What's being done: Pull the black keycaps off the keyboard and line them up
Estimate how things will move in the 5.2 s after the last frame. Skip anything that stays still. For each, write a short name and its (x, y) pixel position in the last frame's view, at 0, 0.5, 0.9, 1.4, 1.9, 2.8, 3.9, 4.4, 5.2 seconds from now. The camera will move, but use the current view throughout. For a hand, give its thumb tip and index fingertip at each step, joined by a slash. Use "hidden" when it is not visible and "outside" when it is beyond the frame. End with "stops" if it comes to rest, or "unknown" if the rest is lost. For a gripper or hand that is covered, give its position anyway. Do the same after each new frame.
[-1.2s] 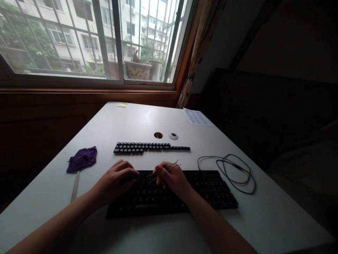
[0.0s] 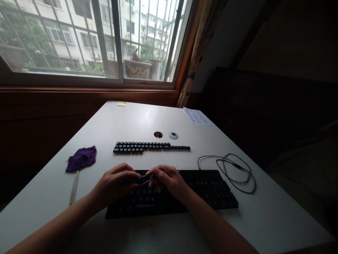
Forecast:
wire keycap puller: (153, 176) (155, 175) (158, 177) (160, 180) (160, 180) (158, 189) (160, 156) (152, 153) (152, 157)
black keycap: (134, 182) (129, 175) (130, 174) (132, 173) (133, 173) (139, 181) (149, 152) (147, 153) (146, 153)
left hand: (136, 184)/(140, 178) (131, 176)/(135, 170) (131, 175)/(135, 170) (132, 174)/(134, 170) (132, 175)/(134, 172) (136, 186)/(133, 184) (117, 155)/(118, 155) (114, 153)/(113, 150) (115, 154)/(114, 151)
right hand: (155, 169)/(146, 174) (155, 169)/(148, 176) (156, 170)/(147, 178) (153, 176)/(145, 181) (153, 175)/(145, 180) (146, 184)/(142, 177) (153, 155)/(152, 152) (148, 155)/(149, 153) (149, 156)/(145, 153)

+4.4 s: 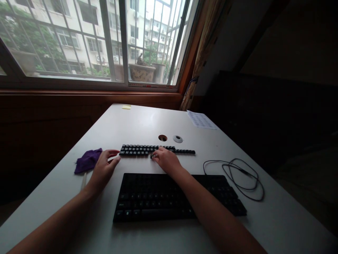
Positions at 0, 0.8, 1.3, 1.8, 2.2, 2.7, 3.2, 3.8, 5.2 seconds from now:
wire keycap puller: (157, 157) (157, 161) (157, 161) (157, 161) (156, 161) (156, 161) (154, 163) (154, 165) (156, 162)
right hand: (153, 158)/(154, 156) (155, 160)/(151, 156) (154, 159)/(150, 154) (154, 160)/(150, 154) (154, 160)/(150, 154) (154, 160)/(150, 154) (153, 161)/(146, 153) (153, 162)/(145, 154) (156, 161)/(149, 155)

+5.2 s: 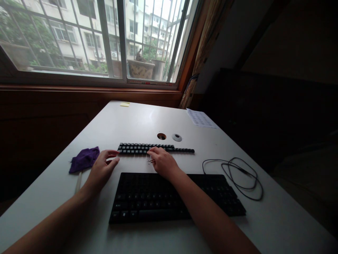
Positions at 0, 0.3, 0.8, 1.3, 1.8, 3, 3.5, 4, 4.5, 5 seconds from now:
wire keycap puller: (154, 161) (154, 161) (154, 161) (154, 160) (156, 158) (155, 159) (164, 151) (188, 166) (179, 180) (182, 175)
left hand: (120, 157)/(119, 154) (120, 157)/(119, 154) (120, 157)/(118, 154) (120, 157)/(118, 154) (119, 156)/(117, 153) (119, 157)/(117, 152) (118, 157)/(119, 155) (127, 168)/(130, 167) stops
right hand: (154, 159)/(147, 154) (153, 159)/(147, 154) (152, 158)/(147, 154) (152, 157)/(147, 152) (155, 155)/(151, 151) (153, 156)/(149, 152) (161, 147)/(159, 147) (188, 151)/(186, 164) (172, 171)/(175, 184) (175, 166)/(173, 179)

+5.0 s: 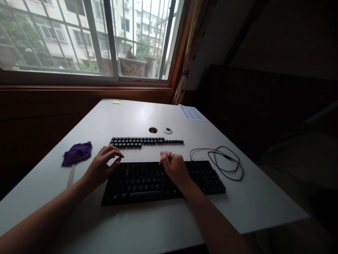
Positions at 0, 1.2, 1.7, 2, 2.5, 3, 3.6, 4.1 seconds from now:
wire keycap puller: (168, 160) (166, 162) (165, 161) (165, 160) (165, 159) (160, 162) (151, 168) (150, 168)
black keycap: hidden (159, 176) (159, 176) (158, 175) (157, 173) (147, 171) (132, 173) (131, 171)
left hand: (119, 158)/(122, 158) (125, 164)/(128, 165) (125, 165)/(129, 166) (125, 165)/(129, 166) (126, 165)/(129, 165) (128, 167)/(131, 166) (134, 175)/(137, 167) (132, 173)/(136, 168)
right hand: (162, 153)/(161, 165) (158, 156)/(164, 168) (158, 153)/(160, 165) (159, 152)/(160, 165) (160, 151)/(161, 164) (157, 155)/(157, 164) (148, 165)/(146, 166) (148, 166)/(143, 163)

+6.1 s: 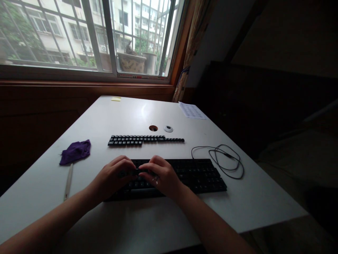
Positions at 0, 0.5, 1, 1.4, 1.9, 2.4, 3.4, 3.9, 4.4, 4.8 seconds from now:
wire keycap puller: (155, 178) (154, 179) (158, 148) (153, 148) (155, 149) (152, 151) (151, 152) stops
black keycap: (136, 171) (136, 173) (148, 147) (145, 148) (145, 147) (145, 147) (144, 145) stops
left hand: (135, 175)/(134, 171) (136, 177)/(137, 172) (118, 153)/(119, 151) (97, 138)/(99, 137) (99, 139)/(100, 138) (101, 141)/(100, 139) (102, 143)/(103, 140) stops
right hand: (142, 176)/(139, 170) (140, 178)/(138, 172) (151, 149)/(151, 148) (147, 150)/(147, 148) (150, 148)/(147, 147) (150, 150)/(145, 146) (149, 151)/(144, 144) stops

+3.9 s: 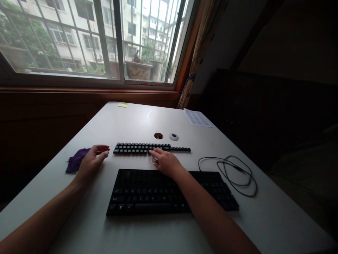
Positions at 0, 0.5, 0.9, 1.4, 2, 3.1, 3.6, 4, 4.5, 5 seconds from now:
wire keycap puller: (156, 162) (155, 162) (155, 162) (155, 163) (155, 163) (168, 149) (181, 165) (179, 174) stops
left hand: (109, 152)/(109, 148) (109, 151)/(109, 148) (109, 151)/(109, 148) (109, 151)/(109, 148) (110, 153)/(109, 149) (113, 154)/(114, 153) (120, 164)/(124, 163) (123, 166)/(126, 166) (124, 168)/(127, 168) (125, 173)/(128, 175)
right hand: (154, 160)/(149, 152) (154, 160)/(149, 151) (154, 161)/(148, 151) (155, 161)/(149, 152) (156, 161)/(148, 152) (163, 147)/(159, 147) (182, 154)/(178, 160) (177, 168)/(179, 172) (175, 169)/(177, 177) (179, 161)/(176, 169)

